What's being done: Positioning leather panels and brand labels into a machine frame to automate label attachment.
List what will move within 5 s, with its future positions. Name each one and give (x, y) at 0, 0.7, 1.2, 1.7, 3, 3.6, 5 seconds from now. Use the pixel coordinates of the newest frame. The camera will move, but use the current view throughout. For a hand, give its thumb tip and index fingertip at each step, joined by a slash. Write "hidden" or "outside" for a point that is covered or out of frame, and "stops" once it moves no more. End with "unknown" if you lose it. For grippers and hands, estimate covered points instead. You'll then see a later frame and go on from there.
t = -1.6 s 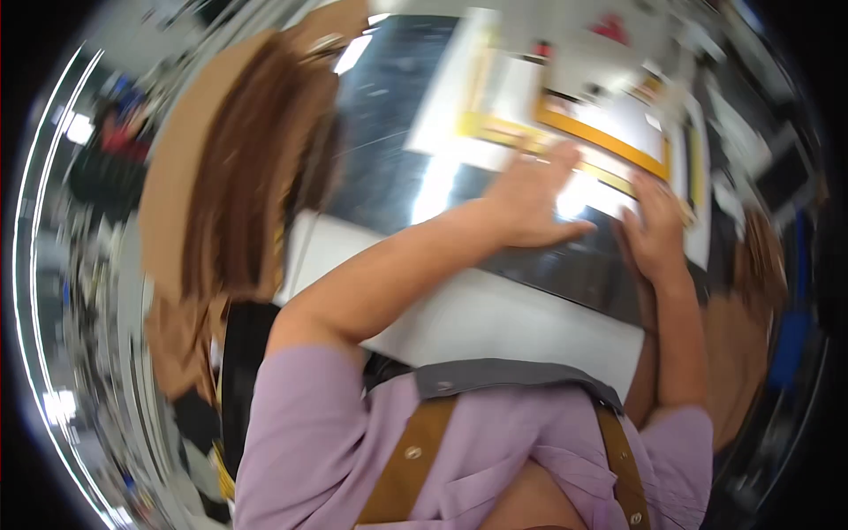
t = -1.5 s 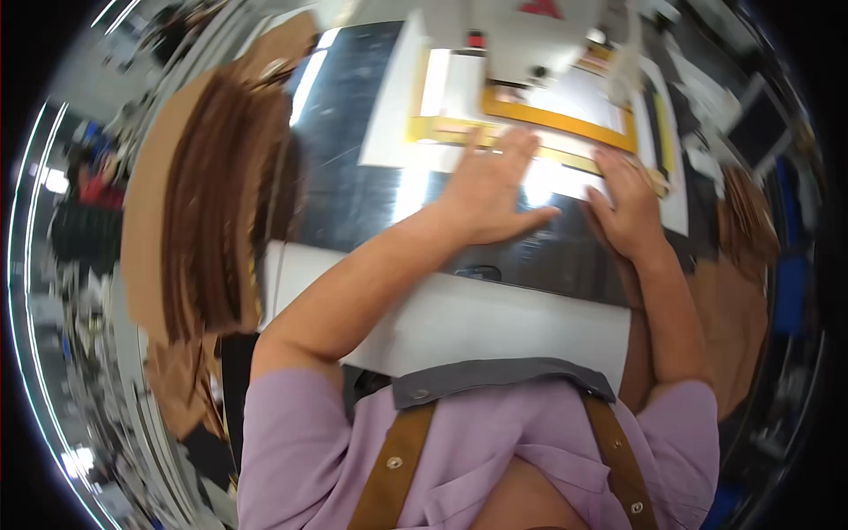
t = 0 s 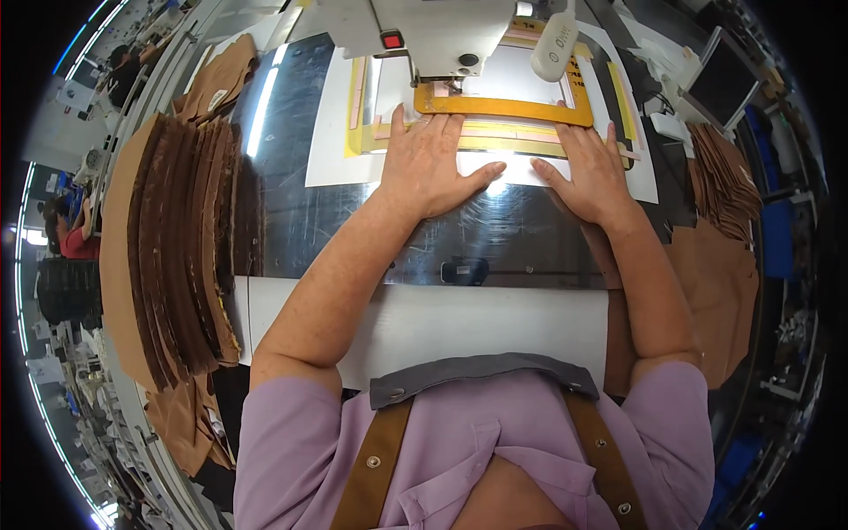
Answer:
large brown leather panel: (122, 245) (122, 245) (114, 281) (109, 269) (503, 288) (497, 256) (524, 96)
left hand: (497, 168)/(450, 115) (406, 112)/(355, 90) (139, 173)/(129, 176) (143, 169)/(135, 166) (508, 182)/(531, 158) (284, 168)/(293, 151) (388, 55)/(377, 48)

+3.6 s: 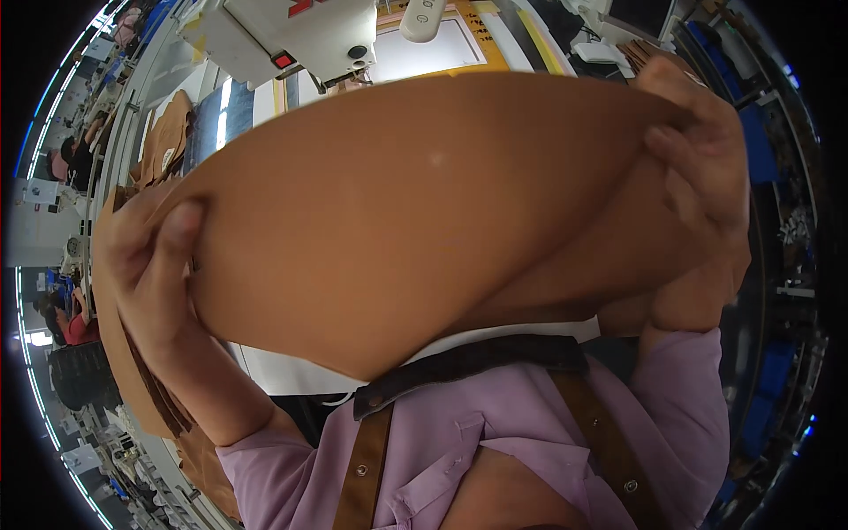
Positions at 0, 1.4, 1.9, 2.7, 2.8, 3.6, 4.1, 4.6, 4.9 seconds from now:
large brown leather panel: (424, 212) (453, 69) (452, 54) (423, 59) (422, 59) (409, 70) (440, 57) (399, 63) (407, 67)
left hand: (214, 184)/(225, 169) (316, 65)/(306, 61) (331, 128)/(305, 106) (356, 179)/(314, 132) (355, 177)/(313, 131) (342, 176)/(312, 138) (332, 175)/(311, 135) stops
right hand: (632, 145)/(624, 123) outside (533, 74)/(538, 44) (560, 104)/(550, 65) (564, 115)/(554, 75) (563, 117)/(556, 83) (563, 116)/(564, 89) (570, 115)/(566, 88) unknown

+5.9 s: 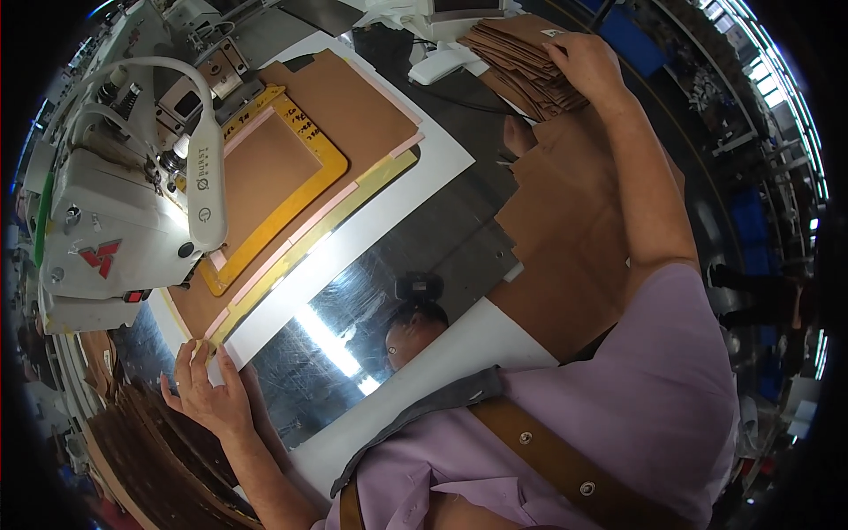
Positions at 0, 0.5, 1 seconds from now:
small brown leather piece with label: (538, 36) (537, 36) (540, 9)
right hand: (545, 47)/(553, 41) (542, 55)/(551, 49) (569, 15)/(572, 13)

